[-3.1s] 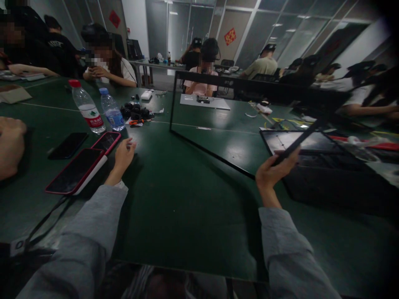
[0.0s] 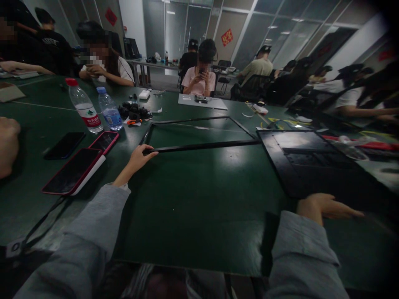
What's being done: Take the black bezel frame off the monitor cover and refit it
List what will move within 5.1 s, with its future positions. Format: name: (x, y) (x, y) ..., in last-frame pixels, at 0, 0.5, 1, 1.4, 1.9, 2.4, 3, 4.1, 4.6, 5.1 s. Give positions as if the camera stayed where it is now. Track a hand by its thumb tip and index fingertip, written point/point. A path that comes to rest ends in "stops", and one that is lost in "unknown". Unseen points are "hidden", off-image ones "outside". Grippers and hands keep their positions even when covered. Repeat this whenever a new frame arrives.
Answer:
black monitor bezel frame: (198, 134) (202, 101) (201, 94) (206, 117) (201, 138) (198, 142) (195, 143) stops
black plastic monitor back cover: hidden (304, 159) (234, 149) (195, 144) stops
left hand: (156, 153)/(153, 150) (151, 144)/(148, 144) (150, 142)/(145, 142) (154, 148)/(149, 145) (157, 157)/(154, 152) (155, 160)/(153, 155) (156, 162)/(154, 157) (141, 151)/(142, 144) (141, 150)/(141, 147) (142, 148)/(141, 147)

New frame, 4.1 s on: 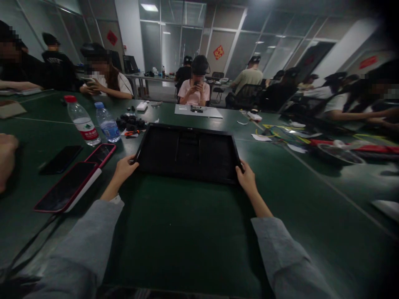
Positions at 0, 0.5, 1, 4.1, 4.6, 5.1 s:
black monitor bezel frame: (188, 153) (188, 152) (189, 153) (318, 149) (257, 130) (198, 142)
left hand: (137, 162)/(138, 155) (136, 161)/(137, 157) (138, 159)/(137, 158) (125, 157)/(123, 158) (126, 153)/(125, 150) (139, 154)/(137, 152)
right hand: (235, 166)/(236, 159) (235, 165)/(236, 158) (234, 165)/(236, 158) (309, 178)/(355, 173) (265, 165)/(292, 157) unknown

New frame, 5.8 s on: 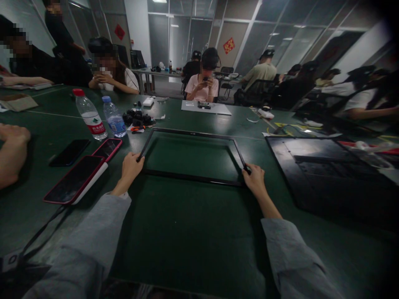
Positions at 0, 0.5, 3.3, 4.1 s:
black monitor bezel frame: (193, 155) (193, 158) (206, 146) (205, 151)
left hand: (143, 157)/(142, 155) (145, 158)/(143, 156) (160, 162)/(153, 158) (161, 166)/(162, 161)

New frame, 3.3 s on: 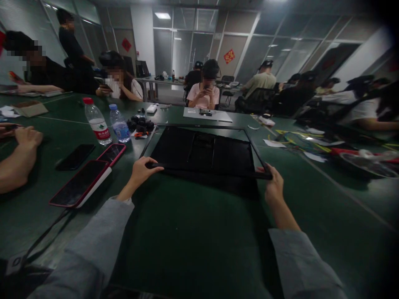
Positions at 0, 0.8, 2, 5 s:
black monitor bezel frame: (207, 152) (207, 157) (198, 158) (215, 143)
left hand: (162, 167)/(156, 163) (163, 171)/(164, 166) (147, 158)/(145, 158) (148, 156)/(143, 151)

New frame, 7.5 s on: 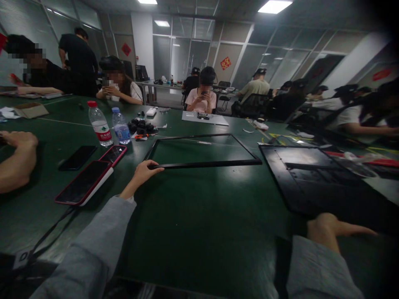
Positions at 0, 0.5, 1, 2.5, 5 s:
black monitor bezel frame: (201, 151) (202, 135) (204, 151) (200, 159) hidden
left hand: (162, 169)/(158, 166) (161, 164)/(156, 162) (163, 169)/(158, 165) (153, 160)/(151, 155) (140, 153)/(131, 145)

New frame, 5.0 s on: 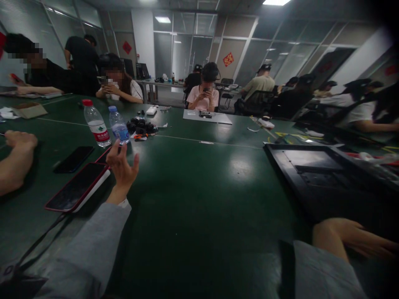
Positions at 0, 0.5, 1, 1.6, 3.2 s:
black monitor bezel frame: hidden hidden (266, 141) (197, 166) (202, 164)
left hand: (138, 154)/(128, 145) (143, 159)/(144, 151) (145, 159)/(141, 150) (143, 162)/(145, 161) (164, 178)/(159, 174)

